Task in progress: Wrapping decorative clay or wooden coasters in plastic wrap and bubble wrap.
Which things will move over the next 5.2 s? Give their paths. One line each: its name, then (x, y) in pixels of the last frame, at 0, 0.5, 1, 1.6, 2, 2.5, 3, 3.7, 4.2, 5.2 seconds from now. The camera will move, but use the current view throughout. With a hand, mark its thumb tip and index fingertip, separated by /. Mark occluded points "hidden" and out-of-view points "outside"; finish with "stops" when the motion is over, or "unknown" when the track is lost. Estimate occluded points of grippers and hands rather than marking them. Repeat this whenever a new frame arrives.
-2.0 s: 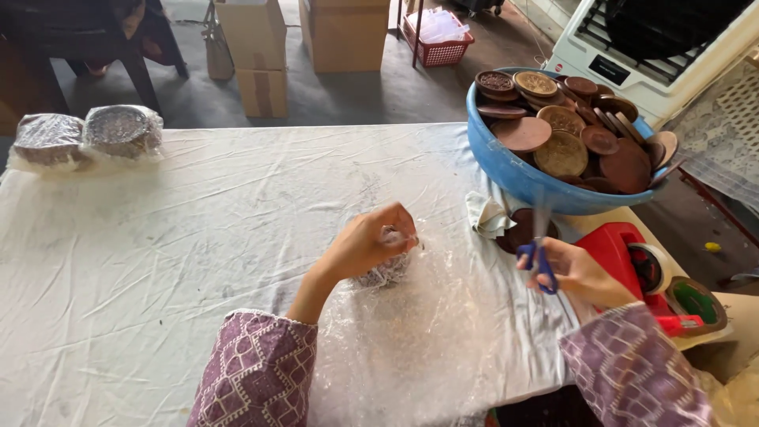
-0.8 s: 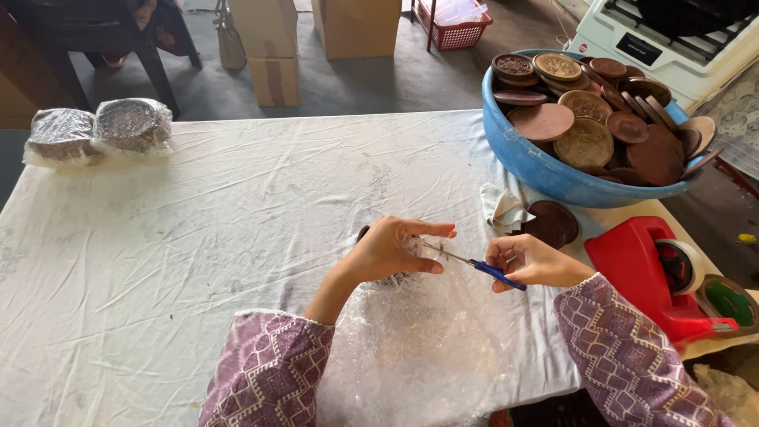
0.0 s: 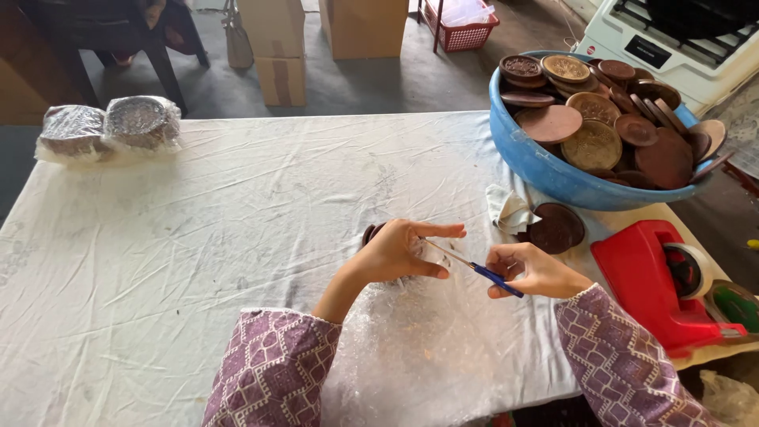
blue-handled scissors: (477, 268) (475, 268) (478, 273) (513, 265) stops
clear bubble wrap sheet: (415, 344) (422, 342) (410, 344) (424, 344) (434, 332) (425, 330) (435, 338) (418, 331) (422, 329) (408, 315)
left hand: (447, 279)/(465, 229) (448, 277)/(463, 221) (444, 268)/(450, 202) (450, 264)/(456, 199) (436, 224)/(449, 206) (432, 226)/(422, 202) (433, 219)/(425, 205) (428, 215)/(424, 204) (406, 203)/(395, 194) (405, 232)/(387, 231)
right hand: (487, 294)/(496, 280) (488, 297)/(490, 279) (490, 297)/(497, 283) (484, 230)/(484, 214) (455, 215)/(450, 199) (446, 223)/(440, 217) (476, 205)/(480, 191) (563, 152)/(573, 145) (424, 225)/(445, 183) (428, 223)/(414, 230)

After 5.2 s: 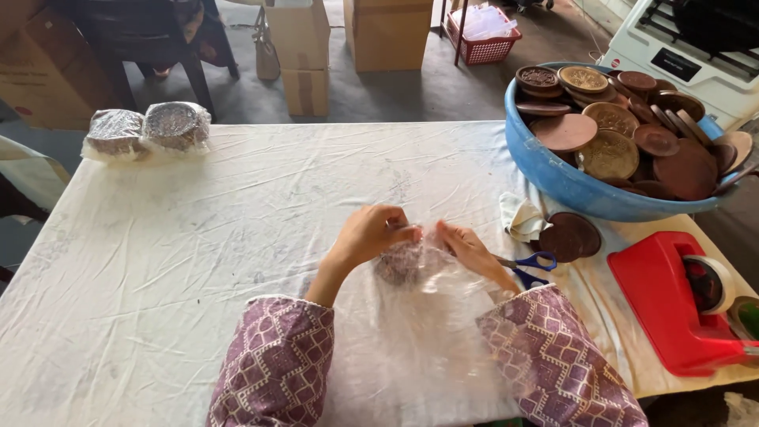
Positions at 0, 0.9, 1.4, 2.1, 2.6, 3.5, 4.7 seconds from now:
clear bubble wrap sheet: (421, 318) (432, 293) (436, 288) (430, 291) (425, 300) (365, 263) (336, 277)
stack of brown coasters: (402, 259) (402, 259) (402, 259) (404, 252) (402, 254) (407, 247) (471, 201)
left hand: (419, 234)/(403, 233) (385, 225)/(387, 212) (402, 208)/(391, 191) (421, 254)/(407, 226) (373, 235)/(360, 217) (303, 213)/(296, 208) (395, 258)/(385, 239)
right hand: (444, 229)/(430, 236) (470, 211)/(465, 217) (460, 226)/(457, 216) (475, 207)/(454, 212) (439, 241)/(434, 228) (409, 277)/(428, 205) (451, 223)/(487, 181)

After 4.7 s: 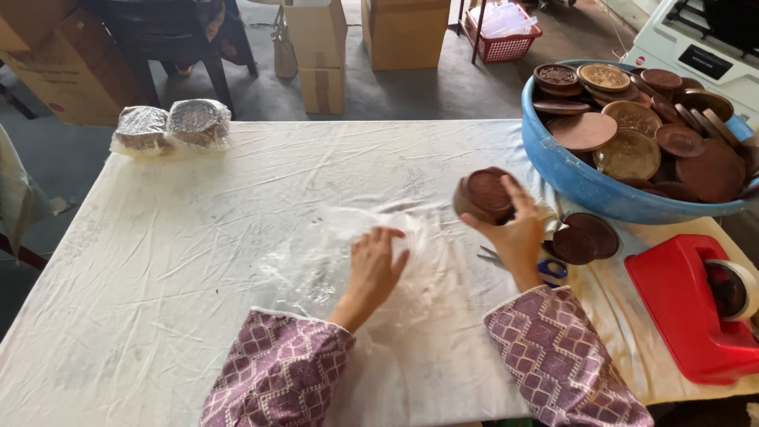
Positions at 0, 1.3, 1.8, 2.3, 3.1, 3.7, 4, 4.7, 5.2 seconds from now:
clear bubble wrap sheet: (350, 270) (397, 300) (397, 300) (397, 300) (397, 300) (400, 301) stops
stack of brown coasters: (486, 198) (426, 233) (422, 240) (414, 257) (419, 261) stops
left hand: (409, 254)/(399, 235) (426, 277)/(444, 235) (427, 260)/(405, 232) (407, 251)/(400, 254) (421, 258)/(396, 241) (392, 232)/(373, 203) (376, 229)/(369, 225) (378, 237)/(366, 232) (351, 219)/(336, 203)
right hand: (466, 220)/(504, 178) (424, 262)/(429, 213) (448, 260)/(439, 204) (433, 247)/(428, 229) (430, 245)/(435, 237) (446, 248)/(447, 229) (450, 225)/(452, 220) (452, 230)/(451, 220) (464, 222)/(459, 213)

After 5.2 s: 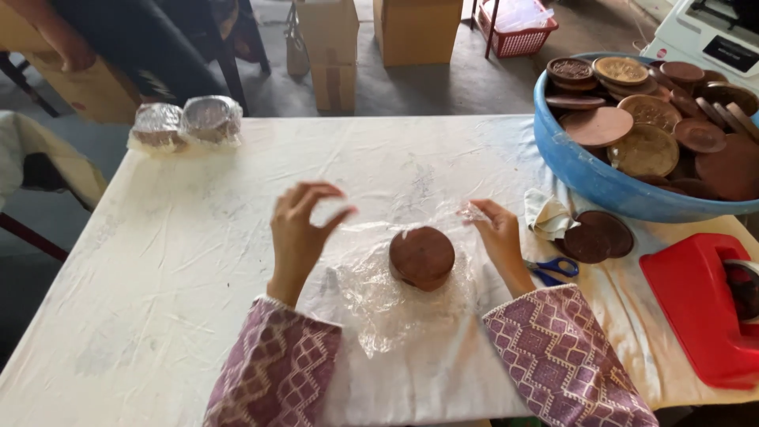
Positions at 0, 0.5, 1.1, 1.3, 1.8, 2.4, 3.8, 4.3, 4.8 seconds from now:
clear bubble wrap sheet: (401, 287) (399, 277) (411, 260) (415, 256) (414, 252) (407, 256) (395, 244) (404, 252) (410, 275)
left hand: (353, 212)/(339, 195) (368, 341)/(382, 312) (396, 298)/(395, 292) (412, 258)/(411, 253) (373, 275)/(382, 205) (396, 288)/(398, 209) (416, 234)/(412, 223) (422, 248)/(426, 224) (416, 248)/(419, 229)
right hand: (469, 215)/(464, 206) (435, 250)/(418, 232) (414, 281)/(402, 257) (423, 286)/(410, 262) (415, 262)/(417, 254) (429, 265)/(412, 247) (422, 250)/(418, 232) (473, 255)/(476, 251) (429, 290)/(422, 217)

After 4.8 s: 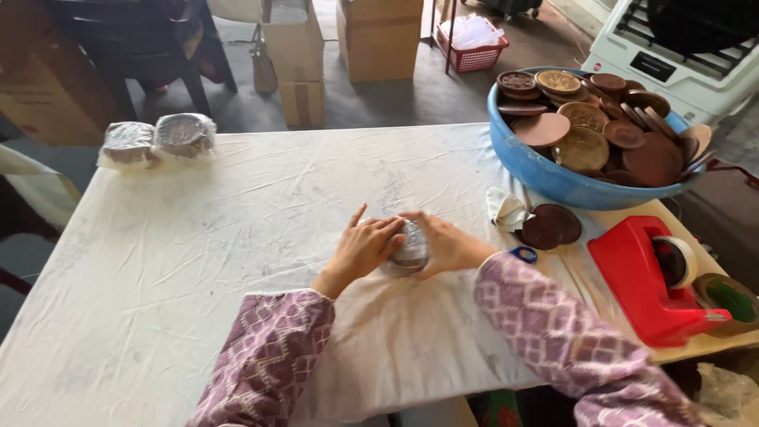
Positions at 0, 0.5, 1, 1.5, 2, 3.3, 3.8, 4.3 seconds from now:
clear bubble wrap sheet: (401, 249) (405, 250) (408, 251) (414, 248) (411, 245) (414, 243) stops
stack of brown coasters: (403, 247) (408, 249) (408, 248) (409, 248) (407, 244) (423, 244) stops
left hand: (400, 237)/(401, 221) (402, 236)/(402, 223) (400, 228)/(400, 223) (400, 225)/(400, 223) (398, 224)/(398, 221) (440, 264)/(411, 207) (434, 257)/(406, 206) (434, 254)/(407, 207)
right hand: (414, 274)/(404, 209) (410, 235)/(409, 215) (444, 225)/(434, 210) (522, 145)/(530, 157) (490, 143)/(482, 127) (458, 225)/(459, 193) (749, 288)/(742, 285) (723, 287)/(712, 294)

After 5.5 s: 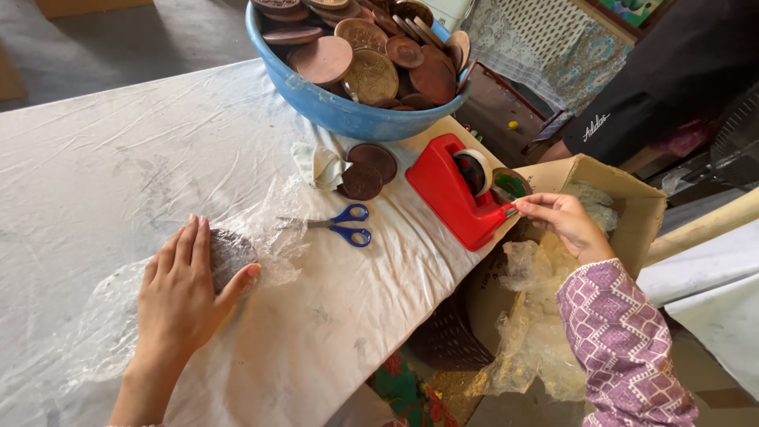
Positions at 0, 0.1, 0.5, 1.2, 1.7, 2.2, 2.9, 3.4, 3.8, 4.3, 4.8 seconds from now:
clear bubble wrap sheet: (219, 259) (219, 258) (220, 259) (231, 258) (198, 267) (208, 269) (212, 266) (215, 265) (221, 260) (205, 269) (197, 273)
stack of brown coasters: (225, 261) (225, 261) (225, 261) (225, 262) (214, 263) (219, 263) (222, 261) (224, 259) (227, 256) (213, 265) (207, 268)
left hand: (253, 269)/(196, 220) (253, 270)/(195, 221) (253, 269)/(195, 219) (238, 254)/(202, 219) (212, 247)/(154, 214) (192, 236)/(184, 233) (190, 236)/(184, 234) (193, 237)/(190, 234) (208, 237)/(187, 216) (192, 236)/(169, 216) (188, 233)/(160, 222)
right hand: (526, 205)/(520, 202) (525, 207)/(520, 203) (525, 225)/(521, 216) (490, 308)/(477, 281) (204, 219)/(204, 190) (203, 226)/(202, 200) (201, 230)/(198, 208) (202, 229)/(198, 206) (238, 195)/(237, 193) (222, 216)/(230, 211) (214, 227)/(221, 227)

